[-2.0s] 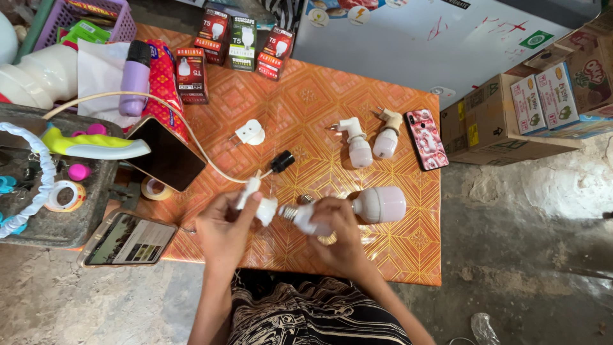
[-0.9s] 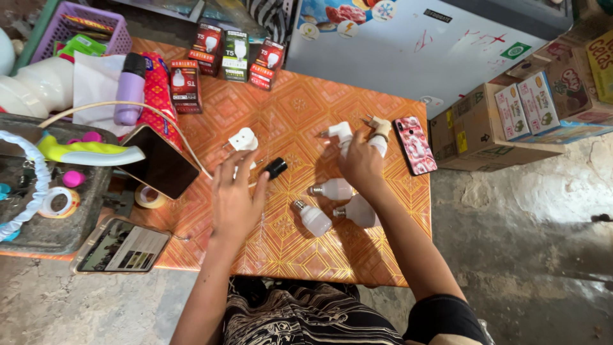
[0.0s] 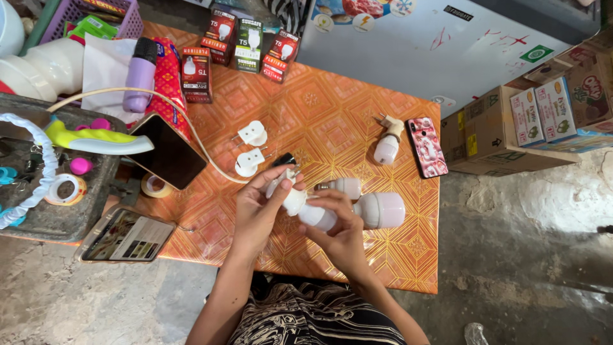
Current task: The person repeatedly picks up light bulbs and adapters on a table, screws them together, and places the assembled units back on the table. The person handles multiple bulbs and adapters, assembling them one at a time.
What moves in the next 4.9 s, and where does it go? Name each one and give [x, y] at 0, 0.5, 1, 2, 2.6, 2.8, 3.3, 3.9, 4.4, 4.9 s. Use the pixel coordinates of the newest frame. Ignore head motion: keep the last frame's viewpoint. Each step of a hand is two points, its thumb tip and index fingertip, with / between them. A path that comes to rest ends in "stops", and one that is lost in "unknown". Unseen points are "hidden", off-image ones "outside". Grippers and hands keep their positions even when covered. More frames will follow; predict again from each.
white plug-in socket adapter: [289, 195] [285, 195] [282, 197] [281, 126] [296, 124] [286, 125] stops
beige plug-in socket adapter: [394, 127] [394, 127] [394, 127] [394, 127] [394, 129] [387, 123] [311, 190] [303, 190] [302, 193] [299, 197]
small white LED bulb: [386, 149] [386, 149] [386, 149] [386, 149] [390, 151] [388, 153] [328, 219] [327, 212] [323, 215] [316, 219]
left hand: [288, 182]/[292, 168] [282, 184]/[285, 168] [282, 185]/[284, 170] [291, 132]/[282, 113] [302, 135]/[298, 110] [315, 153]/[310, 120] [303, 174]/[313, 161] [296, 176]/[299, 162] [295, 180]/[296, 165] [295, 185]/[293, 168]
right hand: [301, 230]/[308, 204] [314, 225]/[315, 202] [309, 228]/[311, 204] [280, 227]/[294, 206] [379, 144]/[382, 138] [389, 149]/[386, 142] [342, 203]/[313, 197] [315, 224]/[327, 200] [318, 228]/[325, 204] [316, 227]/[320, 205]

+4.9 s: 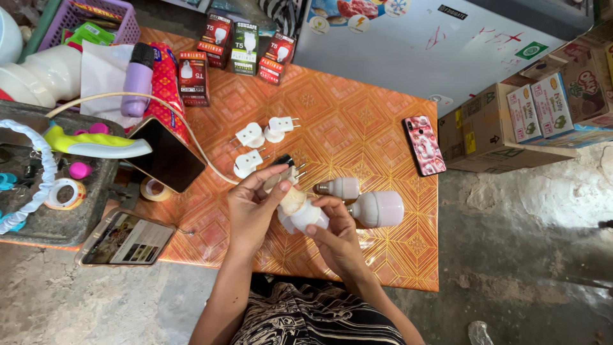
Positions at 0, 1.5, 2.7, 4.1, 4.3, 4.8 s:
white plug-in socket adapter: [247, 164] [247, 164] [247, 164] [296, 187] stops
beige plug-in socket adapter: [291, 196] [313, 121] stops
small white LED bulb: [318, 218] [318, 218] [318, 218] [316, 219] [313, 225] [310, 227]
small white LED bulb: [309, 218] [297, 189] [306, 175] stops
left hand: [288, 184]/[286, 168] [321, 130]/[315, 111] [247, 234]/[253, 251] [293, 194]/[290, 169] [293, 195]/[293, 168] [288, 192]/[289, 166]
right hand: [310, 227]/[314, 204] [302, 197]/[290, 172] [337, 230]/[337, 213] [308, 235]/[323, 206] [325, 225]/[319, 209] [329, 218]/[307, 211]

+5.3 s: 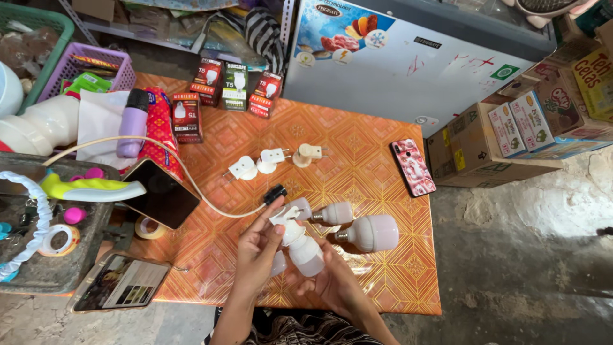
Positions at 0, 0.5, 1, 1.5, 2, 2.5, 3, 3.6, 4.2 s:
white plug-in socket adapter: [288, 223] [288, 227] [290, 232] [293, 237] [290, 257] [386, 151] [380, 151] stops
white plug-in socket adapter: [243, 169] [243, 169] [243, 169] [243, 169] [243, 169] [243, 169] [243, 169] [270, 196] [286, 227]
small white LED bulb: [306, 256] [307, 256] [307, 263] [306, 270] [305, 295] [392, 169] [387, 173] stops
small white LED bulb: [335, 213] [335, 213] [335, 213] [335, 213] [335, 213] [335, 213] [335, 213] [318, 232] [313, 253]
left hand: [283, 225]/[282, 199] [283, 228]/[282, 201] [286, 233]/[286, 207] [289, 240]/[289, 213] [281, 256]/[295, 224] [244, 230]/[246, 216] [234, 194]/[235, 191] [266, 199]/[264, 177] [288, 231]/[288, 204]
right hand: [324, 253]/[303, 241] [322, 254]/[309, 237] [325, 251]/[302, 247] [316, 266]/[302, 250] [323, 277]/[289, 279] [387, 166]/[397, 159] [353, 206]/[352, 179] [321, 237]/[314, 218] [304, 272]/[317, 239]

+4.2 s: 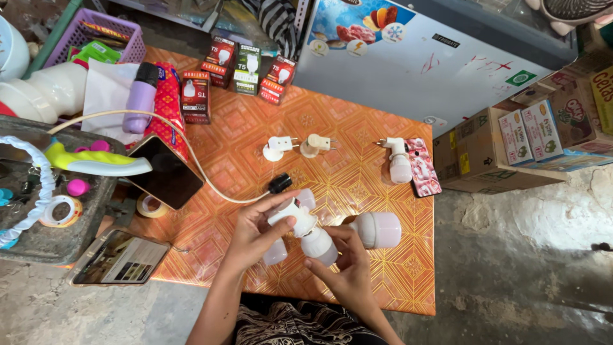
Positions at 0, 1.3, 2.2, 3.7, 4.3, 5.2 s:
white plug-in socket adapter: [293, 217] [288, 220] [292, 226] [293, 237] [302, 214] [368, 144]
small white LED bulb: [319, 245] [317, 248] [312, 256] [311, 269] [319, 235] [373, 168]
left hand: [295, 221]/[296, 193] [290, 224]/[286, 197] [294, 227]/[291, 203] [293, 241]/[292, 215] [300, 228]/[292, 197] [250, 181]/[249, 167]
right hand: [307, 263]/[323, 231] [308, 272]/[324, 230] [308, 266]/[312, 234] [316, 271]/[300, 249] [312, 254]/[318, 221] [346, 193]/[337, 166]

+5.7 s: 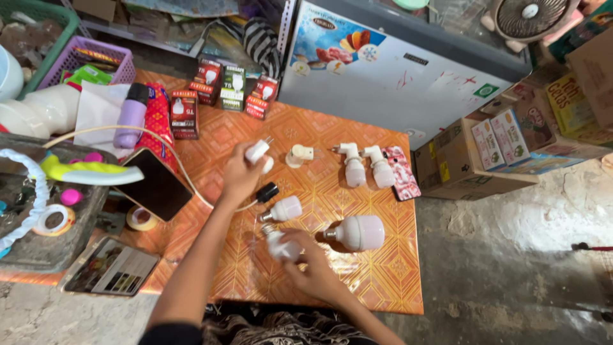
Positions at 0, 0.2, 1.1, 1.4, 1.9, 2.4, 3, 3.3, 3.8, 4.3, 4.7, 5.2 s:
white plug-in socket adapter: [260, 154] [272, 186] [277, 206] [276, 207] [276, 210] [276, 214] [270, 225] [258, 233] [266, 144] stops
beige plug-in socket adapter: [300, 155] [300, 155] [300, 155] [300, 155] [300, 155] [300, 155] [300, 155] [300, 155] [300, 155] [300, 155] [312, 163] [286, 203]
small white LED bulb: [282, 245] [302, 230] [303, 237] [302, 237] [295, 240] [295, 243] [286, 258] [278, 265] [264, 211] [252, 167] stops
small white LED bulb: [284, 209] [284, 209] [284, 209] [284, 209] [284, 209] [284, 209] [284, 209] [284, 209] [287, 213] [342, 221] [344, 214] [303, 230]
left hand: [267, 157]/[257, 142] [270, 189]/[266, 178] [279, 209]/[274, 195] [277, 209]/[270, 194] [274, 211]/[269, 190] [276, 216]/[271, 194] [262, 227]/[270, 202] [242, 237]/[264, 209] [276, 149]/[267, 129] [289, 165]/[290, 139] [308, 161]/[309, 149] [283, 202]/[284, 183]
right hand: [282, 260]/[277, 245] [303, 246]/[309, 221] [294, 249]/[308, 235] [295, 248]/[311, 227] [294, 250]/[302, 225] [297, 248]/[296, 227] [297, 243]/[268, 253] [288, 246]/[263, 259] [293, 220]/[283, 197] [328, 239]/[338, 208] [330, 233]/[342, 208] [300, 248]/[306, 225]

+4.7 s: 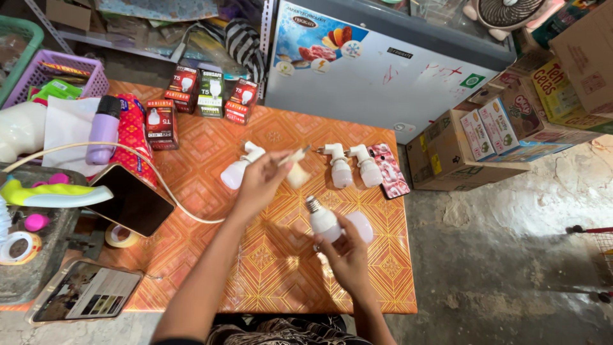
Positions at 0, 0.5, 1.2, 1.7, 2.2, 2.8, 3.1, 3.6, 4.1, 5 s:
beige plug-in socket adapter: [295, 168] [269, 212] [268, 221] [261, 220] [259, 222] [256, 224] [255, 226] [253, 230] [251, 241] [302, 154]
small white LED bulb: [324, 221] [284, 242] [285, 252] [280, 251] [279, 251] [276, 252] [273, 255] [270, 258] [264, 277] [314, 175]
left hand: [291, 166]/[291, 154] [265, 211]/[266, 191] [259, 216]/[266, 195] [251, 217]/[255, 196] [250, 219]/[254, 197] [248, 221]/[249, 199] [246, 222]/[247, 201] [245, 229]/[244, 207] [241, 237]/[250, 214] [259, 208]/[249, 189]
right hand: [317, 238]/[328, 212] [286, 256]/[292, 232] [305, 234]/[266, 254] [298, 241]/[280, 237] [296, 245]/[281, 234] [286, 258]/[278, 236] [287, 251]/[277, 234] [278, 259]/[268, 242] [278, 265]/[251, 260] [316, 188]/[328, 165]

